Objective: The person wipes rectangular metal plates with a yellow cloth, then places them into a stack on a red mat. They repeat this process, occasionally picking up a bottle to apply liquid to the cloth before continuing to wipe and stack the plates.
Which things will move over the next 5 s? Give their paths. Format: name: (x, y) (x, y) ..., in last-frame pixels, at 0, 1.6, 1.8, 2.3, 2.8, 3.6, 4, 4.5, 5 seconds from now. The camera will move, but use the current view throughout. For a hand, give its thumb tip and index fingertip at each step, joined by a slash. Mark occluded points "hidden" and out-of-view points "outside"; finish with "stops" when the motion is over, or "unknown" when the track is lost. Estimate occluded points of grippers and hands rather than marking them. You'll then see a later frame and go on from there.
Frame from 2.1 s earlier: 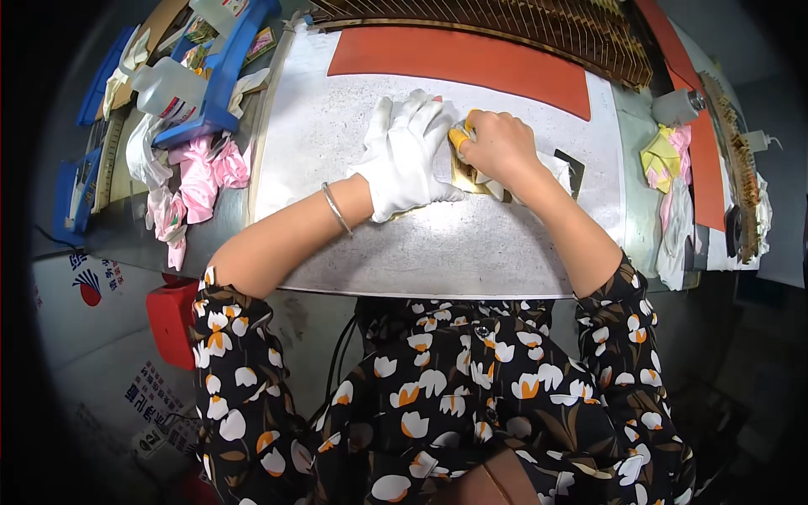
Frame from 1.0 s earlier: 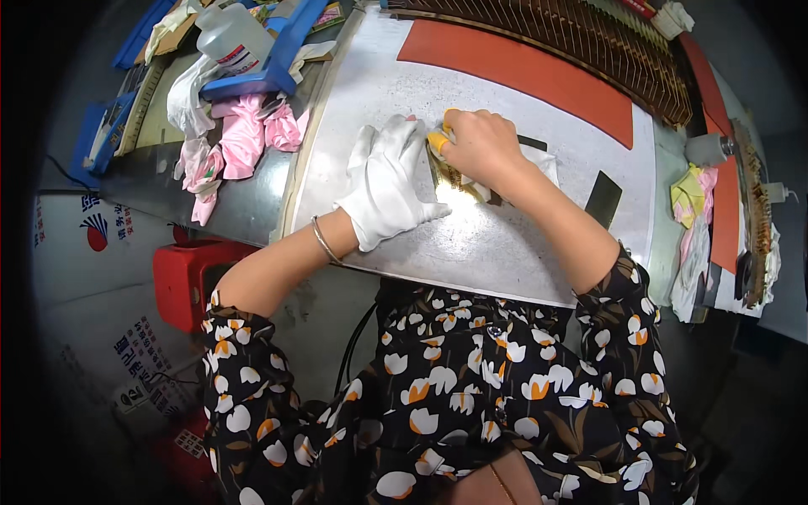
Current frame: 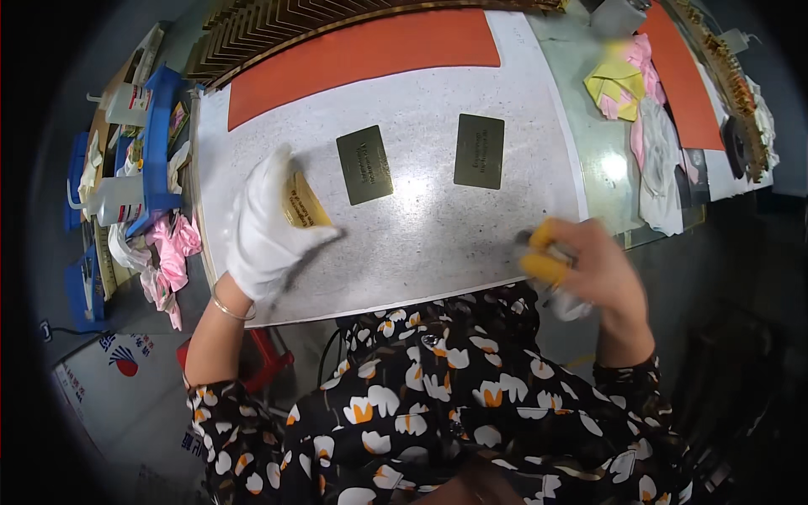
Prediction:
gold metal plate: (365, 164) (365, 164) (365, 164) (365, 164) (373, 158) (358, 149) (358, 149) (368, 162) (388, 164)
white wiping cloth: (559, 284) (587, 235) (555, 230) (584, 221) (653, 167) (520, 163) (532, 194) (558, 221) (569, 210)
left hand: (341, 237)/(298, 144) (526, 269)/(501, 194) (560, 260)/(536, 190) (607, 255)/(569, 199) (396, 210)/(370, 125) (469, 184)/(458, 109) (471, 180)/(459, 107) (381, 210)/(349, 117) (378, 179)/(381, 121)
right hand: (524, 260)/(533, 252) (592, 193)/(583, 193) (568, 199)/(548, 189) (594, 186)/(581, 172) (655, 142)/(665, 142) (507, 136)/(518, 128) (514, 172)/(525, 162) (544, 202)/(556, 192) (563, 188)/(571, 179)

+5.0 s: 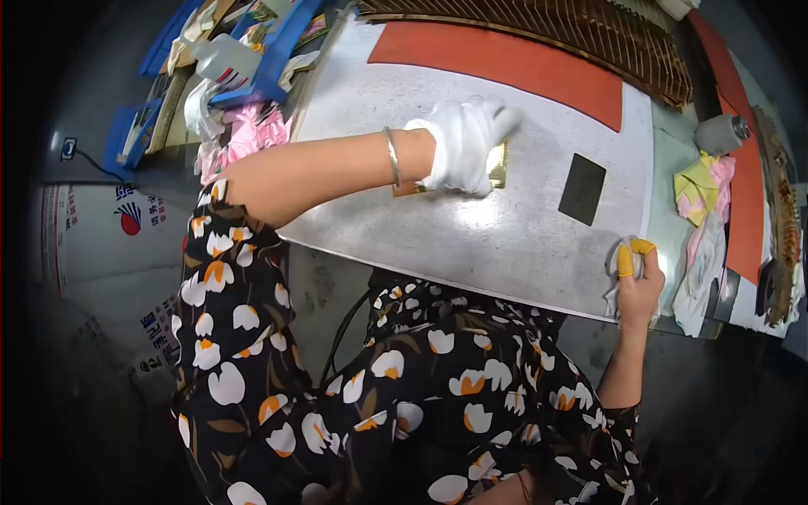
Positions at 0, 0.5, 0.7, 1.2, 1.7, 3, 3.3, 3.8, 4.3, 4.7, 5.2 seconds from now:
gold metal plate: (408, 188) (408, 188) (415, 163) (420, 163) (418, 164) (407, 150) (406, 142) stops
white wiping cloth: (617, 271) (619, 271) (620, 275) (620, 276) (623, 274) (619, 272) (619, 270) (617, 274) (620, 275) (597, 211) (588, 203)
left hand: (482, 174)/(503, 128) (501, 204)/(506, 120) (422, 200)/(412, 123) (416, 184)/(408, 128) (417, 192)/(396, 126) (409, 186)/(409, 110) (563, 219)/(583, 153) (579, 221)/(600, 194) (528, 212)/(547, 133) (544, 215)/(557, 145) (554, 212)/(560, 139)
right hand: (620, 251)/(629, 247) (624, 250)/(632, 246) (625, 252)/(632, 249) (626, 252)/(634, 248) (628, 252)/(634, 249) (624, 250)/(631, 247) (621, 250)/(627, 246) (624, 253)/(629, 248) (623, 251)/(629, 246) (593, 182)/(604, 180) (576, 161)/(589, 158)

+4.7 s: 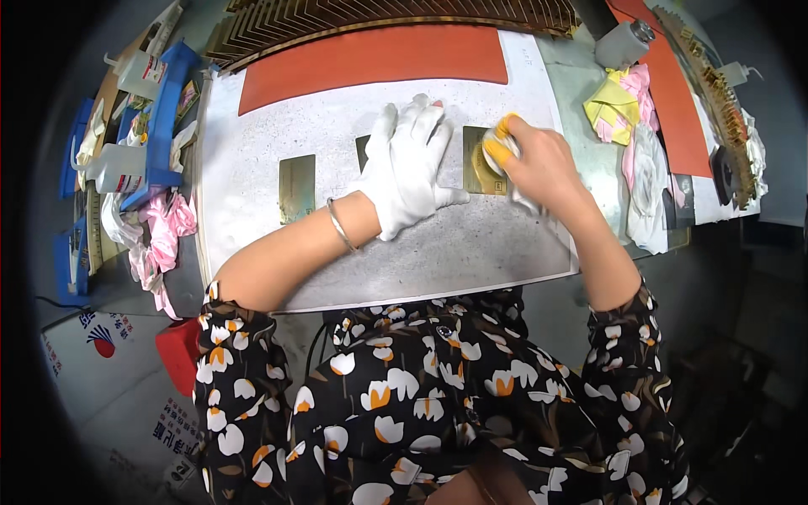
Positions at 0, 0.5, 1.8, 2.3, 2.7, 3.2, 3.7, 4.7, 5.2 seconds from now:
gold metal plate: (362, 151) (362, 151) hidden (377, 181) (365, 151) (365, 151) (365, 151) (380, 165) (390, 161)
white wiping cloth: (510, 172) (499, 166) (487, 238) (440, 175) (442, 210) (397, 227) (386, 184) (596, 216) (592, 153)
left hand: (457, 196)/(445, 121) (466, 189)/(446, 115) (436, 194)/(428, 105) (375, 200)/(344, 128) (382, 198)/(364, 126) (297, 223)/(285, 137) (308, 218)/(290, 142) (373, 210)/(362, 126) (387, 194)/(371, 148)
right hand: (494, 145)/(507, 138) (472, 129)/(486, 121) (472, 212)/(493, 205) (375, 137)/(394, 125) (382, 173)/(406, 164) (354, 194)/(376, 178) (307, 166)/(324, 154) (581, 168)/(599, 162) (595, 157)/(603, 135)

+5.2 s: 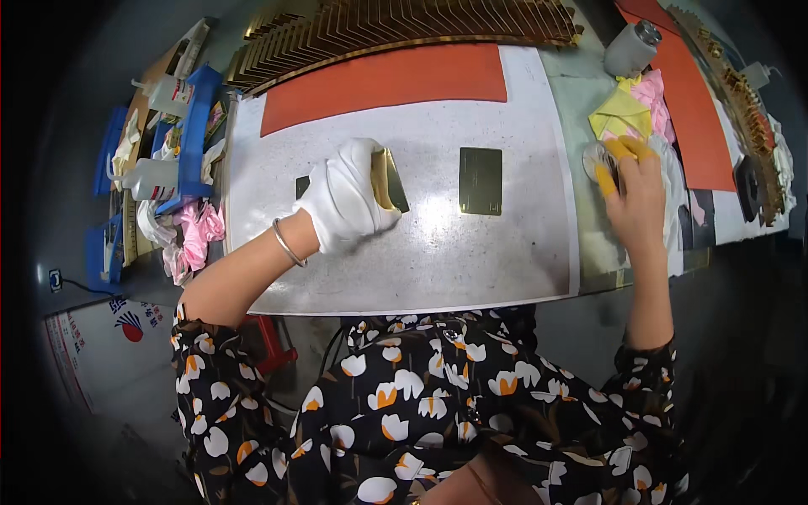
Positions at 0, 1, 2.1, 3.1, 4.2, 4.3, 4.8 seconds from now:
gold metal plate: (303, 187) (303, 187) (303, 187) (314, 209) outside outside outside
gold metal plate: (391, 182) outside hidden hidden hidden hidden hidden
left hand: (393, 211)/(378, 168) (328, 19)/outside (322, 19)/outside (325, 231)/(310, 177) (339, 13)/outside (335, 9)/outside (472, 229)/(465, 149)
right hand: (603, 175)/(611, 151) (575, 258)/(582, 244) (579, 259)/(581, 246) (588, 245)/(587, 232) (583, 257)/(584, 245) (580, 257)/(581, 246) (570, 248)/(573, 233)

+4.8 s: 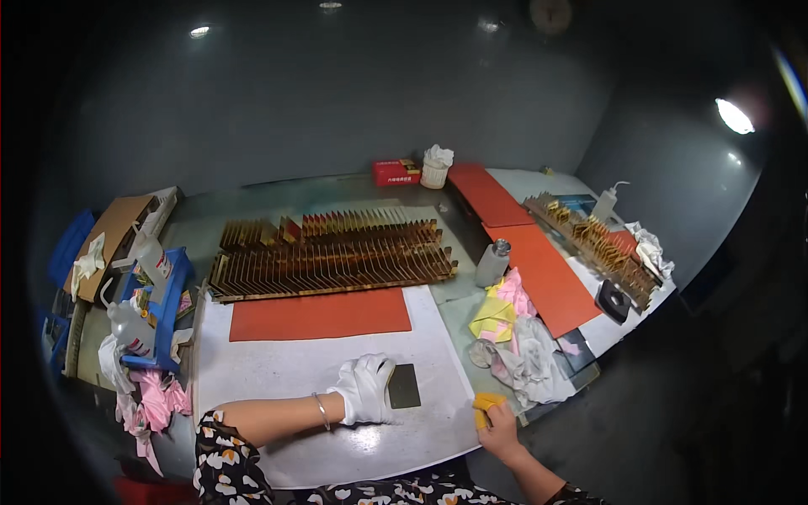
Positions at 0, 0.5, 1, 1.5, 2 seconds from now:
gold metal plate: (403, 386) (413, 388) (283, 223) (307, 244) hidden
left hand: (404, 420)/(390, 367) (408, 409)/(394, 382) (286, 245)/(278, 202) (309, 248)/(308, 221) (312, 241)/(319, 200)
right hand: (480, 417)/(479, 406) (484, 413)/(483, 407) (496, 414)/(493, 408) stops

